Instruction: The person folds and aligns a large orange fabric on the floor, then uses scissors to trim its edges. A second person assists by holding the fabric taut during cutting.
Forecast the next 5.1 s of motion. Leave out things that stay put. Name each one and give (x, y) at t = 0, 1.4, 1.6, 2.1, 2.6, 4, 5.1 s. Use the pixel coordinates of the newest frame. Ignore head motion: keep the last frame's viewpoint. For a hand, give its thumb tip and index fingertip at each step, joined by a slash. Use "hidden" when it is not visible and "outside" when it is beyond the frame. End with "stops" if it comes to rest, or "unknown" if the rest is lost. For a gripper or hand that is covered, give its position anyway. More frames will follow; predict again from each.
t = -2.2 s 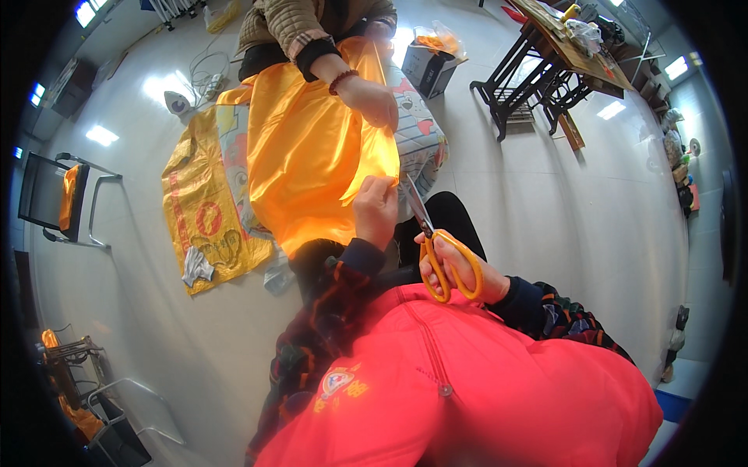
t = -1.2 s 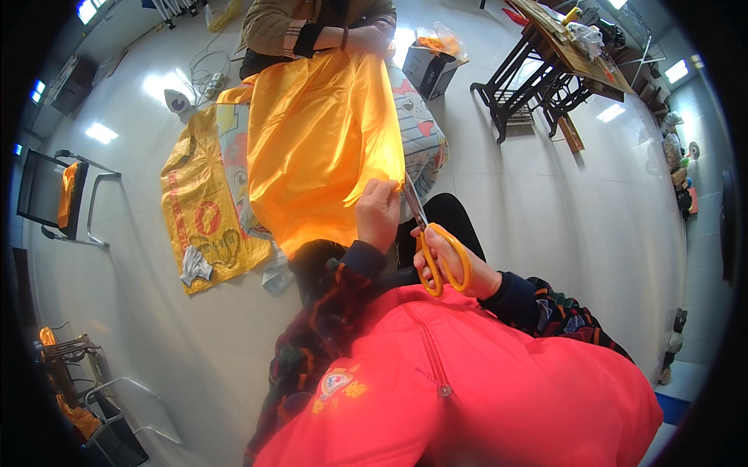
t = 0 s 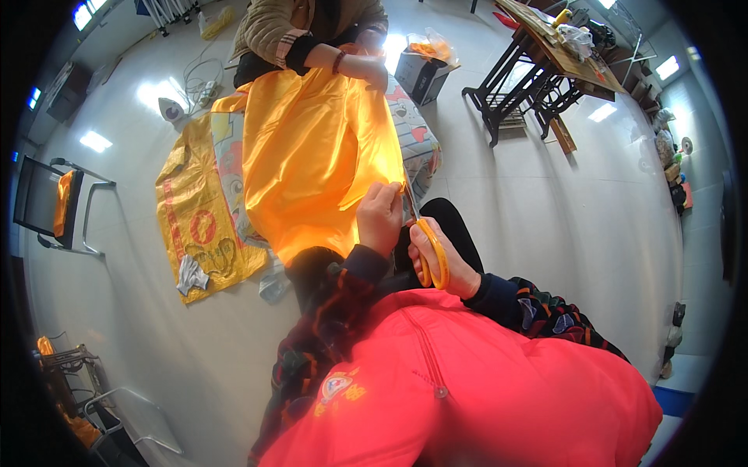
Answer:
orange-handled scissors: (421, 229) (421, 224) (420, 219) (420, 195) (414, 166) (400, 103) (397, 86)
left hand: (398, 194)/(399, 186) (397, 193)/(399, 187) (397, 192)/(398, 187) (397, 194)/(399, 190) (397, 197)/(399, 193) (423, 240)/(424, 235) (443, 288)/(445, 284)
right hand: (412, 227)/(412, 233) (419, 215)/(414, 228) (419, 209)/(414, 223) (421, 183)/(409, 200) (416, 154)/(407, 173) (392, 94)/(396, 112) (392, 74)/(392, 94)

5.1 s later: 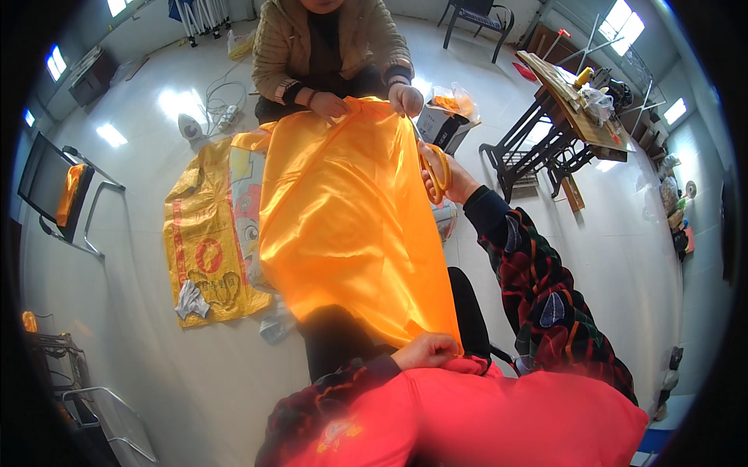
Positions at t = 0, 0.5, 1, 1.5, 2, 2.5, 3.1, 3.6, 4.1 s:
orange-handled scissors: (428, 154) (429, 155) (430, 151) (432, 148) (439, 139) (447, 131) (437, 133) (422, 158) (418, 153)
large orange satin fabric: (351, 216) (352, 216) (353, 221) (354, 219) (356, 216) (348, 206) (338, 198) (339, 208) (338, 214)
left hand: (452, 357)/(453, 353) (455, 375)/(448, 379) (456, 385)/(459, 391) (456, 388)/(460, 394) (453, 391)/(459, 397) (391, 376)/(392, 374) (366, 377)/(360, 359) (343, 354)/(348, 341) (348, 348)/(348, 333)
right hand: (424, 141)/(421, 160) (428, 144)/(424, 166) (428, 141)/(425, 158) (429, 139)/(427, 153) (438, 128)/(433, 144) (450, 120)/(437, 135) (437, 122)/(427, 137) (410, 156)/(413, 156) (404, 153)/(406, 153)

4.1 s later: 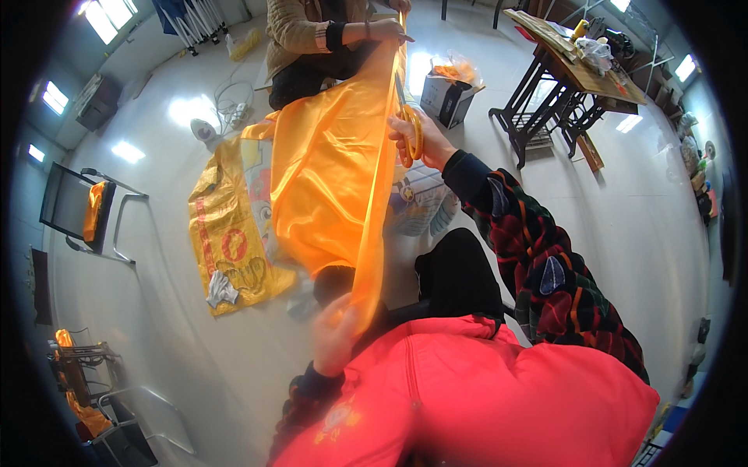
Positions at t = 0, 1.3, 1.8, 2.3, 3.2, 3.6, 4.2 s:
orange-handled scissors: (406, 117) (395, 119) (392, 123) (398, 120) (425, 164) (423, 164) (419, 162)
large orange satin fabric: (334, 181) (332, 181) (332, 182) (335, 184) (337, 160) stops
left hand: (352, 307)/(353, 294) (362, 309)/(365, 294) (365, 311)/(366, 296) (303, 251)/(302, 245) (398, 207)/(388, 194) (384, 218)/(383, 216) (384, 222)/(384, 221)
right hand: (391, 118)/(396, 119) (376, 126)/(384, 120) (373, 132)/(386, 124) (384, 132)/(392, 116) (413, 169)/(414, 162) (422, 154)/(409, 167) (421, 154)/(408, 167)

